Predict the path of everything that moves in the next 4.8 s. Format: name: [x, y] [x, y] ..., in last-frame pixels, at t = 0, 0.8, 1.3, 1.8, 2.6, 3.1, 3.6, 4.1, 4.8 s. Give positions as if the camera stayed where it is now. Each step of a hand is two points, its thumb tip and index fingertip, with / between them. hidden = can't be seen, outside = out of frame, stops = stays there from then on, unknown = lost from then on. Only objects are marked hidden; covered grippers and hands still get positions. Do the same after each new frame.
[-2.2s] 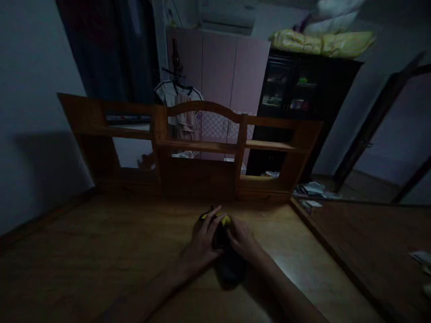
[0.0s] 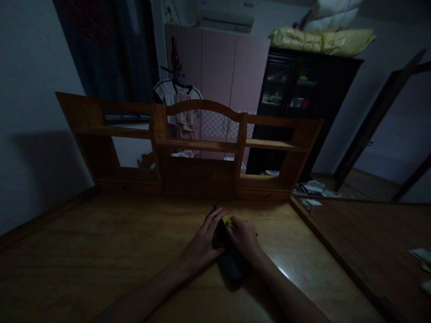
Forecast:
yellow and dark gray cloth: [232, 256] [235, 256] [231, 255] [221, 255] [226, 258] [228, 259] [226, 256] [228, 255] [230, 256]
right hand: [228, 225]/[228, 226] [230, 227]/[226, 224] [229, 227]/[224, 220] [226, 230]/[222, 214] [227, 230]/[224, 220] [229, 227]/[227, 220] [227, 230]/[222, 215] [228, 229]/[224, 218] [228, 228]/[227, 221]

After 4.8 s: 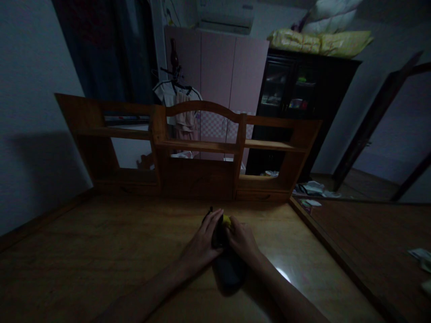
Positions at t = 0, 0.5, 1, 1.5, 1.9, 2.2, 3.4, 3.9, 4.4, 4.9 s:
small glossy black jar: [218, 234] [217, 233] [218, 234] [215, 227] [216, 229] [218, 234] [212, 222] [210, 224] [216, 228] [217, 231]
yellow and dark gray cloth: [229, 257] [227, 256] [229, 257] [222, 254] [218, 256] [219, 257] [217, 249] [227, 264] [218, 262] [220, 264]
left hand: [223, 243]/[224, 212] [223, 243]/[223, 212] [225, 244]/[225, 213] [219, 236]/[220, 212] [222, 241]/[220, 213] [219, 246]/[227, 217] [219, 231]/[210, 205] [219, 232]/[211, 207] [218, 245]/[226, 221] [213, 239]/[230, 229]
right hand: [228, 229]/[226, 222] [226, 232]/[224, 218] [228, 230]/[226, 222] [226, 228]/[221, 219] [226, 233]/[219, 218] [228, 229]/[223, 220] [223, 222]/[217, 222] [224, 221]/[213, 226] [221, 232]/[220, 230] [222, 230]/[223, 240]

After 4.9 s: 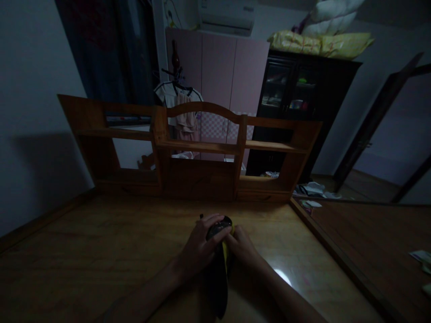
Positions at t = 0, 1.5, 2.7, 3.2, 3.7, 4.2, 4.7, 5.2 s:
yellow and dark gray cloth: [220, 265] [230, 211] [225, 219] [221, 244] [221, 246] [219, 247] [220, 219] [221, 221]
left hand: [213, 240]/[230, 230] [222, 231]/[214, 210] [225, 244]/[222, 213] [222, 251]/[224, 217] [222, 251]/[221, 214] [221, 244]/[228, 224] [224, 249]/[228, 221] [226, 249]/[223, 221]
right hand: [222, 230]/[223, 241] [225, 227]/[234, 201] [226, 226]/[228, 212] [226, 229]/[221, 221] [225, 234]/[223, 208] [224, 230]/[220, 224] [228, 238]/[220, 221] [228, 238]/[222, 218]

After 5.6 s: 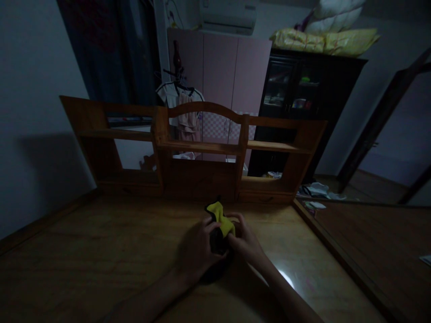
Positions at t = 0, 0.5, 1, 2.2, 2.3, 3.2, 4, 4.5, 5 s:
small glossy black jar: [218, 240] [217, 238] [218, 235] [219, 236] [219, 236] [222, 236] [225, 235] [220, 237] [218, 233]
left hand: [224, 249]/[218, 224] [222, 248]/[219, 226] [225, 245]/[221, 217] [222, 247]/[225, 217] [222, 246]/[224, 217] [223, 247]/[233, 227] [229, 250]/[233, 222] [226, 248]/[225, 220] [227, 244]/[220, 217]
right hand: [228, 235]/[227, 217] [229, 235]/[227, 224] [230, 233]/[228, 231] [230, 230]/[227, 229] [229, 231]/[226, 228] [226, 234]/[222, 226] [235, 229]/[231, 222] [232, 233]/[229, 225] [230, 234]/[226, 214]

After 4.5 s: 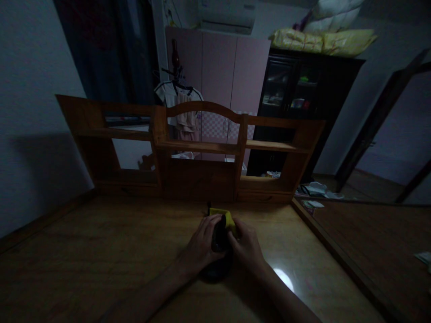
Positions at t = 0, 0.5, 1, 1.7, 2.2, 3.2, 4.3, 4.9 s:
yellow and dark gray cloth: [226, 220] [227, 223] [227, 229] [217, 248] [217, 252] [218, 262] [217, 257] [223, 259]
left hand: [225, 247]/[224, 219] [225, 243]/[218, 216] [226, 245]/[220, 217] [224, 252]/[227, 220] [223, 251]/[228, 223] [225, 251]/[226, 222] [225, 247]/[232, 223] [232, 256]/[229, 220]
right hand: [230, 232]/[227, 224] [229, 233]/[225, 214] [232, 222]/[224, 215] [227, 233]/[222, 220] [230, 238]/[221, 217] [228, 232]/[223, 227] [231, 231]/[225, 217] [235, 231]/[228, 223]

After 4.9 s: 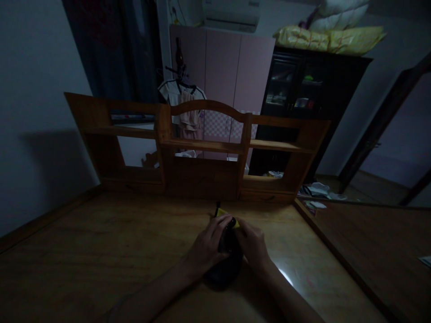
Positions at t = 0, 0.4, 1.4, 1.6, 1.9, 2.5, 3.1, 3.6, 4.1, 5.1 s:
left hand: [235, 254]/[232, 218] [233, 251]/[229, 217] [223, 244]/[236, 218] [227, 246]/[234, 217] [232, 251]/[230, 218] [221, 242]/[236, 224] [234, 249]/[230, 217] [225, 237]/[223, 213] [226, 245]/[232, 219] [225, 241]/[228, 217]

